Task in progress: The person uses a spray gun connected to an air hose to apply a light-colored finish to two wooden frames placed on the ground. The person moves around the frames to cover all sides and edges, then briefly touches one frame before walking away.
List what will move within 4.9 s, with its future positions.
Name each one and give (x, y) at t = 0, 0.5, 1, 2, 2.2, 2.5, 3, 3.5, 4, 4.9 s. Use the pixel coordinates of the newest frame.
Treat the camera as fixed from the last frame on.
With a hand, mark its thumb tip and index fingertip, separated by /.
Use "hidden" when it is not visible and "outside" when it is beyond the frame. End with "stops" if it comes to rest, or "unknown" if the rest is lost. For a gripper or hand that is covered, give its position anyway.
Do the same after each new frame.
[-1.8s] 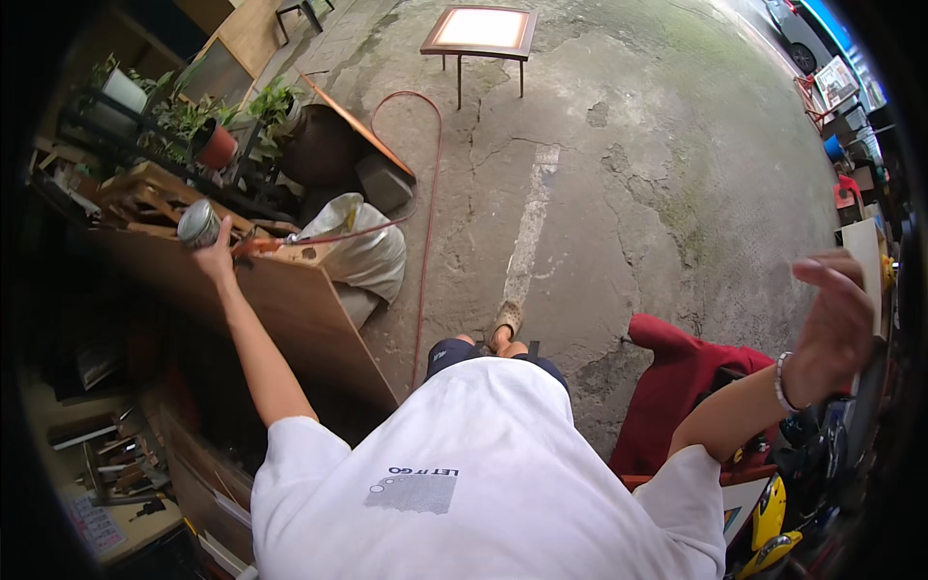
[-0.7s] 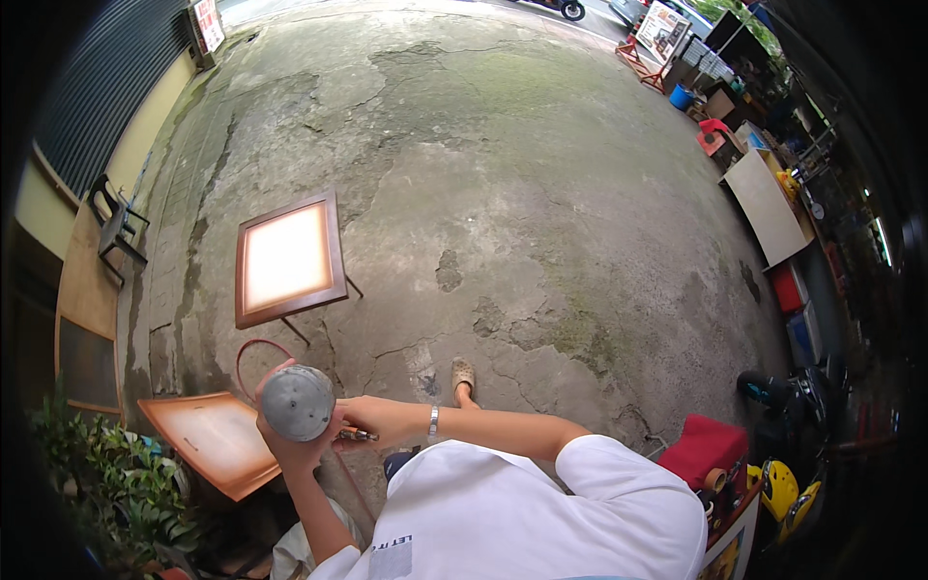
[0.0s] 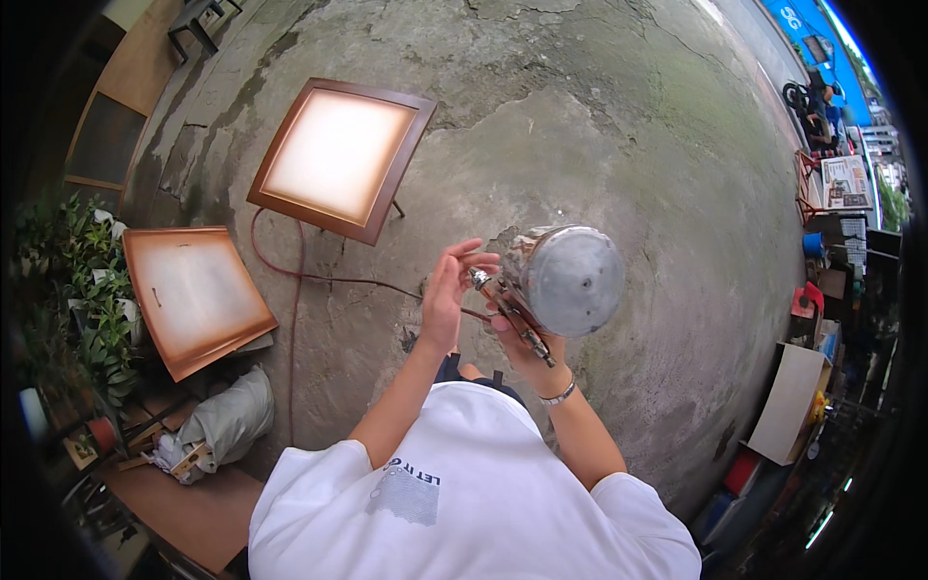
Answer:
metal spray gun with paint cup: (551, 290) (603, 114) (590, 87) (518, 99) (523, 90) (495, 135) (466, 206) (450, 223) (463, 204) (477, 97)
red air hose: (370, 283) (483, 279) (484, 254) (469, 264) (460, 265) (444, 313) (421, 364) (422, 382) (408, 391) (431, 295)
left hand: (466, 263)/(485, 248) (473, 298)/(477, 317) (434, 315)/(432, 332) (424, 324)/(425, 345) (420, 328)/(424, 348) (401, 363)/(403, 381) (381, 391)/(380, 411) (389, 403)/(390, 423) (382, 410)/(385, 430) (417, 338)/(414, 357)
right hand: (490, 317)/(498, 288) (575, 145)/(577, 138) (576, 98)/(573, 95) (508, 108)/(507, 109) (509, 99)/(508, 102) (486, 152)/(487, 152) (460, 230)/(467, 233) (448, 251)/(453, 250) (456, 232)/(459, 234) (469, 115)/(474, 118)

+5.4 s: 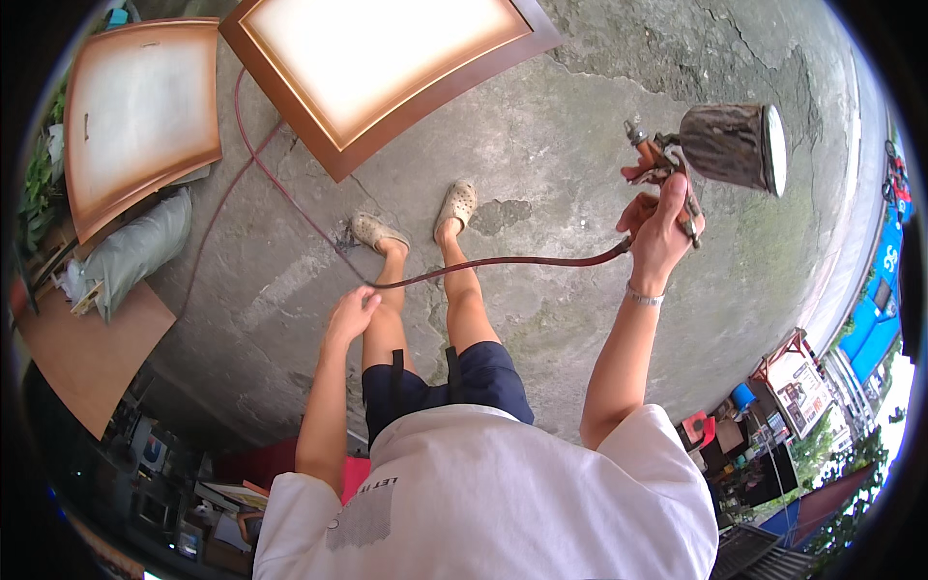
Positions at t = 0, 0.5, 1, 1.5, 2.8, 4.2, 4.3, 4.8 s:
metal spray gun with paint cup: (702, 151) (584, 297) (485, 341) (423, 354) (415, 356) (369, 385) (370, 385) (390, 386)
red air hose: (399, 283) (263, 266) (246, 279) (233, 281) (223, 286) (214, 305) (214, 305) (222, 302)
left hand: (378, 297)/(370, 291) (438, 323)/(461, 266) (364, 376)/(346, 342) (295, 356)/(299, 338) (316, 319)/(331, 331) (298, 368)/(309, 360) (300, 367)/(311, 360) (301, 363)/(333, 332)
right hand: (678, 171)/(646, 153) (541, 385)/(531, 291) (516, 420)/(484, 317) (473, 426)/(452, 332) (368, 413)/(391, 338) (344, 443)/(372, 353) (345, 442)/(372, 352) (363, 442)/(399, 342)

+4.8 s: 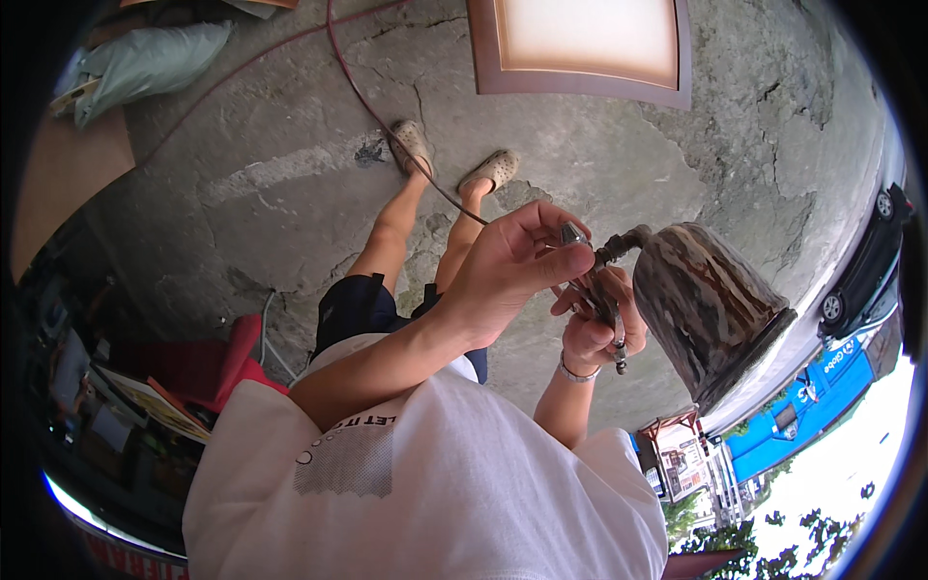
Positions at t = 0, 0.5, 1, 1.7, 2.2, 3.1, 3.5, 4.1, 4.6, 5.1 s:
metal spray gun with paint cup: (670, 293) (688, 311) (701, 318) (684, 317) (680, 320) (694, 328) (700, 329) (685, 297) (694, 191) (705, 197)
red air hose: (380, 122) (380, 126) (377, 126) (372, 132) (372, 134) (388, 126) (389, 132) (387, 131) (428, 133) (426, 129)
left hand: (577, 243)/(596, 229) (596, 269)/(603, 246) (600, 275)/(624, 255) (575, 277)/(612, 270) (576, 276)/(609, 268) (581, 244)/(610, 272) (606, 293)/(620, 273) (566, 238)/(603, 229) (559, 236)/(561, 248) (516, 241)/(507, 248)
right hand: (597, 343)/(591, 264) (623, 357)/(609, 275) (641, 377)/(621, 283) (624, 369)/(602, 290) (619, 368)/(598, 289) (630, 392)/(612, 295) (640, 401)/(624, 309) (622, 349)/(613, 264) (618, 210)/(608, 175) (645, 202)/(627, 165)

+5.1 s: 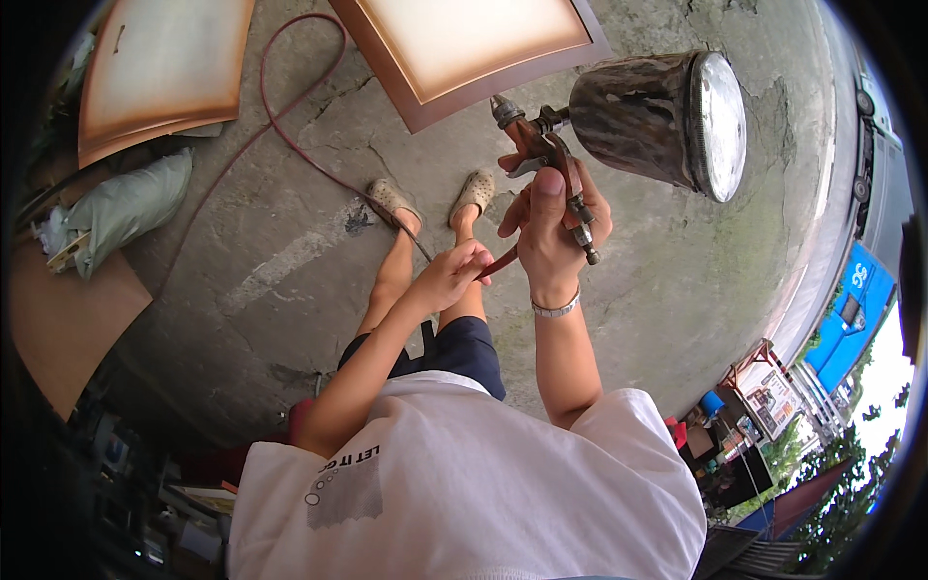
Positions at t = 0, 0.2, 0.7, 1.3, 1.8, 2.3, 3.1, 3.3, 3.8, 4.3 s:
metal spray gun with paint cup: (609, 128) (609, 140) (589, 162) (589, 171) (650, 180) (710, 127) (706, 124) (747, 170) (750, 182) (717, 134)
red air hose: (355, 190) (346, 186) (301, 176) (293, 174) (317, 186) (333, 229) (341, 248) (328, 243) (370, 264) (393, 251)
left hand: (487, 252)/(486, 261) (515, 250)/(517, 224) (525, 271)/(565, 251) (536, 273)/(573, 257) (523, 271)/(520, 274) (384, 260)/(386, 284) (351, 287)/(345, 304) (337, 282)/(331, 300) (322, 253)/(309, 270) (322, 245)/(305, 266)
right hand: (542, 165)/(526, 138) (530, 178)/(528, 155) (496, 221)/(516, 176) (503, 223)/(520, 185) (572, 238)/(558, 184) (639, 171)/(619, 136) (660, 145)/(638, 127) (708, 177)/(696, 161) (722, 186)/(716, 181) (693, 140)/(686, 143)

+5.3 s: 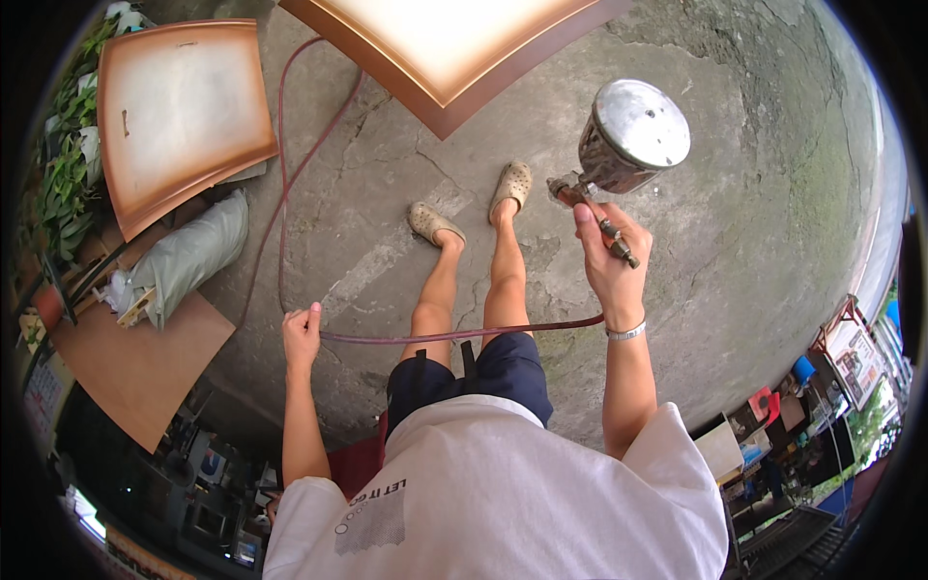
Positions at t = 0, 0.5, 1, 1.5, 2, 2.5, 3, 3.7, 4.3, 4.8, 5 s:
metal spray gun with paint cup: (612, 164) (606, 165) (740, 70) (742, 100) (578, 202) (680, 102) (786, 47) (597, 127) (631, 77) (767, 40) (747, 58)
red air hose: (355, 339) (366, 338) (424, 274) (425, 285) (362, 336) (384, 312) (443, 254) (355, 326) (367, 317) (422, 265) (412, 272)
left hand: (317, 303)/(311, 324) (331, 302)/(323, 320) (376, 272)/(362, 292) (377, 280)/(362, 301) (330, 305)/(319, 323) (350, 295)/(337, 315) (392, 265)/(383, 289) (327, 299)/(318, 319) (341, 297)/(330, 318) (378, 272)/(368, 294) (368, 273)/(359, 295)
right hand: (576, 208)/(582, 209) (577, 210)/(583, 210) (713, 79)/(710, 83) (715, 109)/(708, 108) (546, 245)/(554, 244) (651, 125)/(650, 125) (755, 38)/(745, 42) (563, 168)/(570, 171) (601, 106)/(605, 108) (737, 35)/(727, 48) (719, 61)/(708, 67)

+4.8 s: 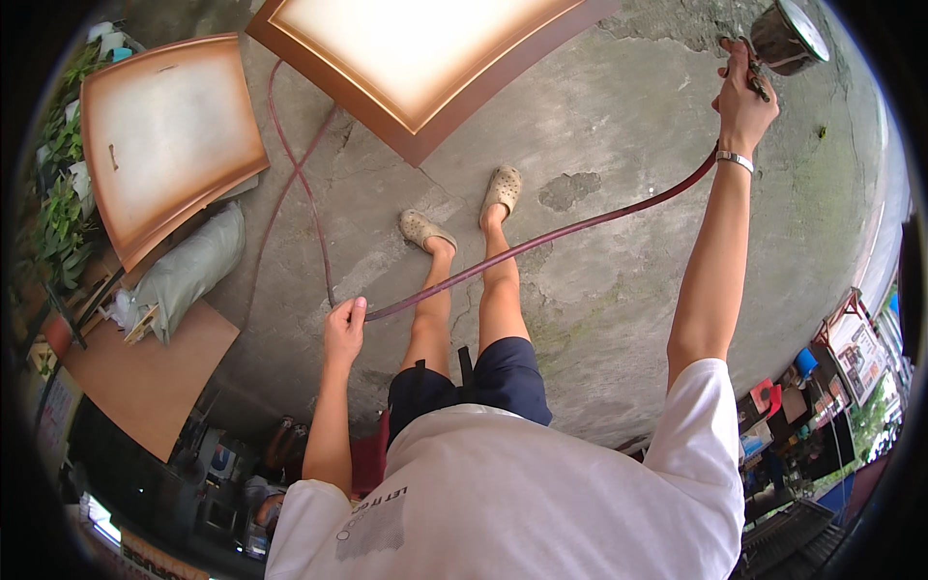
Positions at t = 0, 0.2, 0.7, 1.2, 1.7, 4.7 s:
metal spray gun with paint cup: (770, 51) (746, 72) (534, 219) (703, 101) (771, 136) (207, 474)
red air hose: (392, 309) (384, 314) (351, 358) (394, 324) (453, 234) (193, 466)
left hand: (362, 297)/(355, 316) (353, 298)/(346, 318) (322, 317)/(313, 337) (359, 311)/(345, 329) (420, 288)/(408, 281) (235, 484)/(276, 491)
right hand: (735, 44)/(724, 57) (713, 76)/(701, 80) (508, 262)/(516, 257) (669, 120)/(667, 118) (748, 129)/(734, 124) unknown

